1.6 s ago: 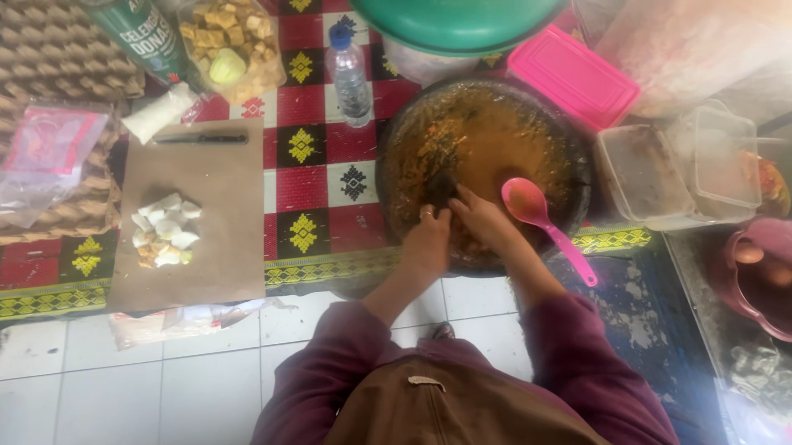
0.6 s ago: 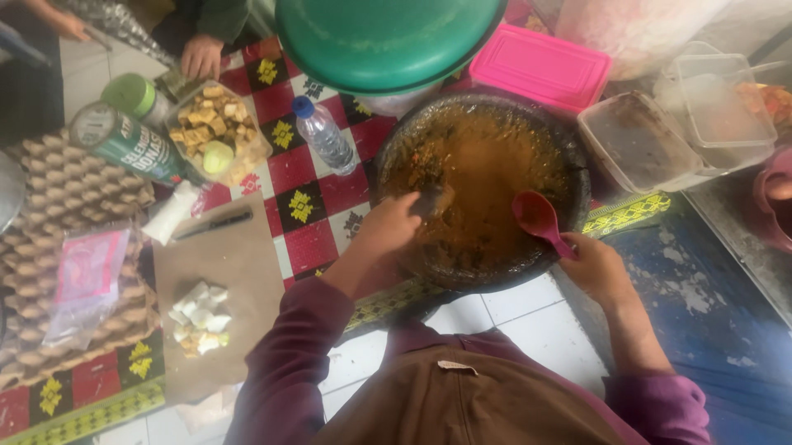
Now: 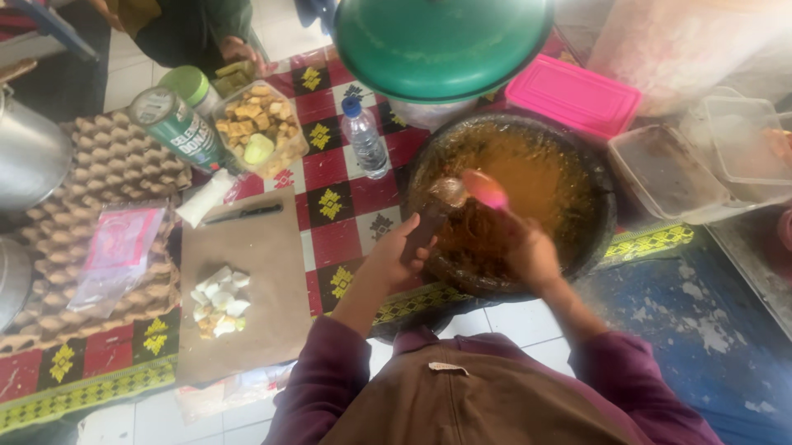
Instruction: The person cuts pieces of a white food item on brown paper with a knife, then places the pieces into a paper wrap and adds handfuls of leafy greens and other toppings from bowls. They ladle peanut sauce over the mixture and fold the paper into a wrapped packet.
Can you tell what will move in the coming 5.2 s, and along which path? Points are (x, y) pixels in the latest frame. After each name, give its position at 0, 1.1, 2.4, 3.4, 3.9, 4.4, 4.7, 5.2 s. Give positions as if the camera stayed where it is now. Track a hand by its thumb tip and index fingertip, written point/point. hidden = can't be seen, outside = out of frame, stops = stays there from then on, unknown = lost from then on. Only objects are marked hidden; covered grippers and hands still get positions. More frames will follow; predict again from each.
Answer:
pink plastic spoon: (499, 204) (571, 161) (492, 213) (497, 217) (512, 175) (559, 205) (578, 240) (568, 246)
dark stone pestle: (432, 220) (414, 222) (399, 219) (390, 226) (386, 210) (437, 160) (457, 153) (449, 150)
left hand: (414, 215)/(429, 227) (398, 233)/(404, 224) (391, 235)/(398, 226) (385, 248)/(388, 236) (382, 228)/(385, 219) (437, 188)/(435, 154) (447, 154)/(460, 135) (437, 150)/(457, 124)
right hand: (512, 236)/(499, 209) (561, 181)/(560, 173) (502, 226)/(496, 208) (507, 221)/(491, 204) (519, 186)/(508, 167) (550, 216)/(548, 196) (567, 256)/(567, 245) (558, 262)/(557, 247)

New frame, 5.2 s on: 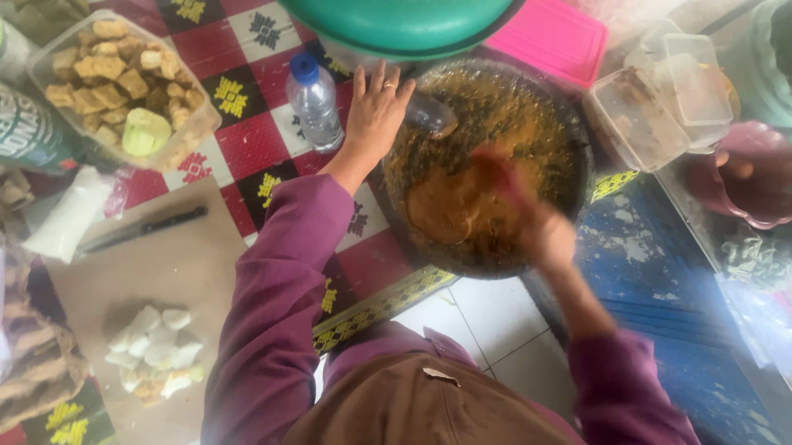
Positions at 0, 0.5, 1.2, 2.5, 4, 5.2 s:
pink plastic spoon: (510, 185) (529, 195) (516, 211) stops
brown wrapping paper: (151, 315) (151, 315) (190, 312) (181, 322) (213, 326) outside
pile of white food pieces and tofu: (156, 352) (156, 352) (156, 352) (143, 329) (201, 323) hidden
left hand: (392, 105)/(414, 71) (362, 236)/(350, 196) (181, 404)/(144, 403) (200, 383)/(178, 351) (206, 313)/(216, 293) (473, 349)/(490, 327)
right hand: (525, 213)/(521, 198) (520, 214)/(522, 209) (370, 297)/(357, 286) (192, 341)/(179, 336) (258, 309)/(245, 292) outside

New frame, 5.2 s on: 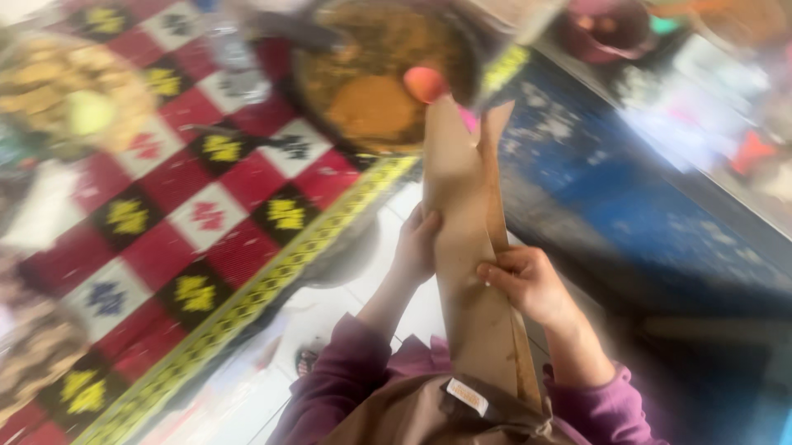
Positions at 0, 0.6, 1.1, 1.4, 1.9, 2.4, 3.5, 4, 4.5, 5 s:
brown wrapping paper: (473, 247) (589, 185) (635, 76) (639, 53) (652, 55) (624, 29) outside outside outside outside
pile of white food pieces and tofu: hidden hidden (617, 53) (634, 33) (639, 18) (606, 8) outside outside outside outside
left hand: (432, 214)/(443, 197) (553, 157)/(563, 153) (610, 29)/(632, 33) (627, 12)/(642, 13) (632, 15)/(633, 16) outside outside outside outside outside
right hand: (481, 270)/(477, 275) (602, 184)/(593, 189) (664, 54)/(647, 64) (678, 73)/(658, 52) (635, 55)/(626, 51) (640, 3)/outside outside outside outside outside

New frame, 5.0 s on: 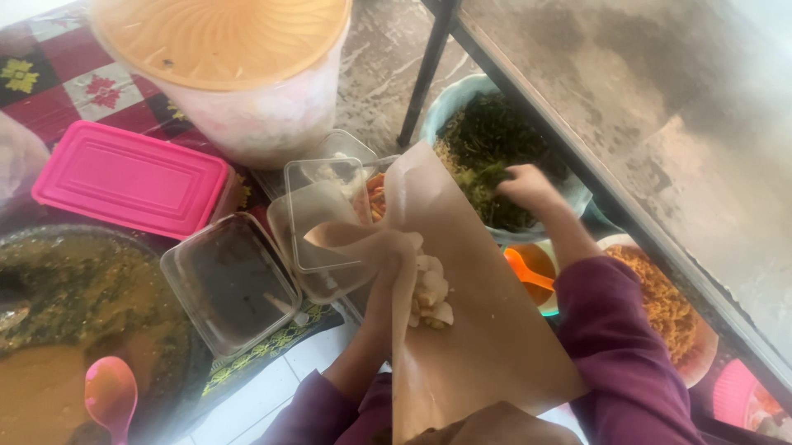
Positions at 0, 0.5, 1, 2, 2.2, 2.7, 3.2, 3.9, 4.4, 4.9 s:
brown wrapping paper: (455, 309) (464, 290) (455, 288) (439, 316) (438, 312) (449, 297) (464, 291) (466, 294) (458, 297) (465, 302)
pile of white food pieces and tofu: (428, 287) (442, 272) (433, 299) (415, 316) (417, 317) (430, 315) (438, 308) hidden hidden hidden
metal serving spoon: hidden hidden (435, 262) (465, 184) (468, 174) (518, 191) (523, 239) (455, 230) (453, 238) (450, 246)
portion of dark leafy greens: (493, 180) (456, 232) (435, 279) (416, 302) (416, 301) (427, 291) (436, 275) (441, 292) (433, 305) (445, 303)
portion of pale cabbage and sprouts: hidden hidden hidden (456, 192) (456, 184) (472, 194) (493, 208) (437, 269) (432, 284) (446, 282)
left hand: (399, 250)/(413, 255) (388, 237)/(424, 238) (390, 250)/(432, 246) (372, 279)/(409, 275) (373, 271)/(411, 268) (381, 265)/(418, 260) (387, 252)/(422, 244) (394, 246)/(432, 245) (392, 259)/(423, 262) (402, 247)/(432, 241)
right hand: (495, 189)/(493, 181) (461, 247)/(448, 219) (471, 267)/(442, 250) (459, 191)/(453, 178) (463, 186)/(457, 177) (457, 185)/(447, 171) (499, 217)/(493, 186) (464, 242)/(447, 219) (494, 213)/(488, 205) (451, 246)/(440, 230)

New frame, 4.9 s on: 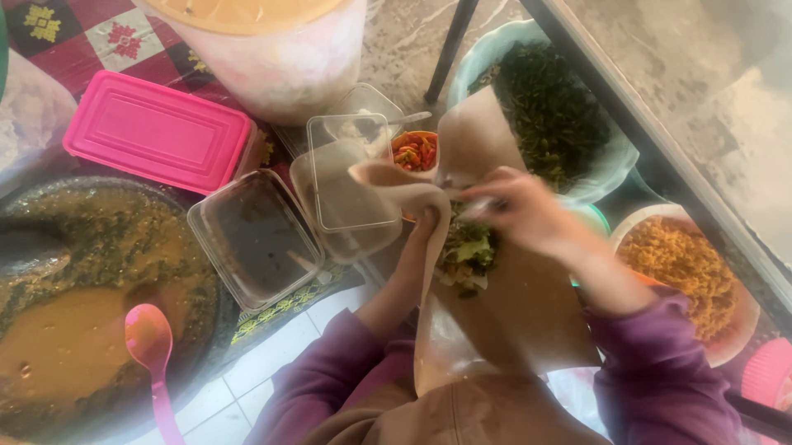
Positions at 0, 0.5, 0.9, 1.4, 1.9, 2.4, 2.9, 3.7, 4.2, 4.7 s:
pink plastic spoon: (157, 373) (157, 373) (157, 373) (157, 373) (157, 373) (202, 326) (195, 247) (105, 254) (115, 262) (174, 298)
brown wrapping paper: (489, 266) (476, 253) (427, 304) outside outside outside (136, 439) (142, 433) (149, 431) (155, 425)
metal serving spoon: (478, 208) (550, 130) (605, 141) hidden hidden hidden hidden hidden hidden hidden
portion of dark leafy greens: (468, 266) (452, 255) (400, 315) outside outside outside outside outside (147, 444) (151, 438)
portion of pale cabbage and sprouts: (470, 245) (454, 238) (396, 299) outside outside outside outside (138, 439) (141, 436) (144, 427)
left hand: (427, 207)/(457, 202) (407, 200)/(457, 204) (328, 276)/(386, 253) outside outside outside outside/(103, 422) outside/(104, 423) outside/(107, 417) outside/(119, 401)
right hand: (479, 208)/(468, 190) (544, 139)/(557, 108) (517, 158)/(521, 133) (468, 188)/(461, 167) outside (233, 338)/(225, 313) (229, 254)/(213, 236) (146, 248)/(115, 240) (159, 251)/(137, 244) (209, 300)/(199, 282)

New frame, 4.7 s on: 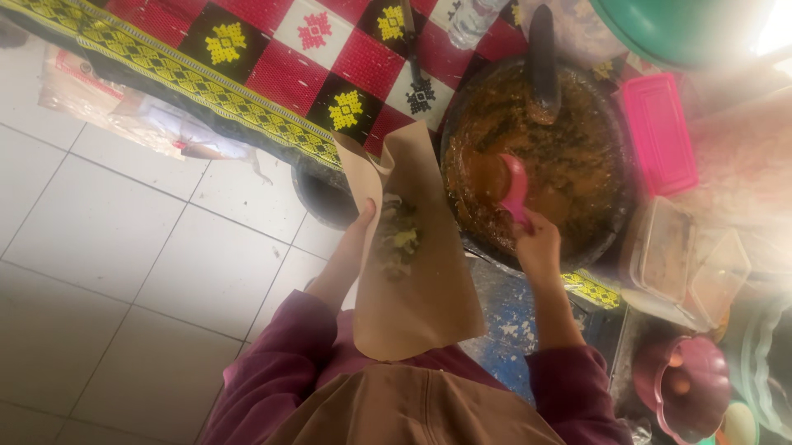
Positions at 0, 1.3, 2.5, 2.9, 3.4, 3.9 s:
pink plastic spoon: (515, 203) (552, 228) (527, 205) (495, 205) (468, 207) (484, 210)
right hand: (520, 225)/(521, 209) (552, 254)/(559, 239) (532, 225)/(534, 215) (506, 226)/(504, 211) (488, 236)/(492, 217) (494, 234)/(493, 211)

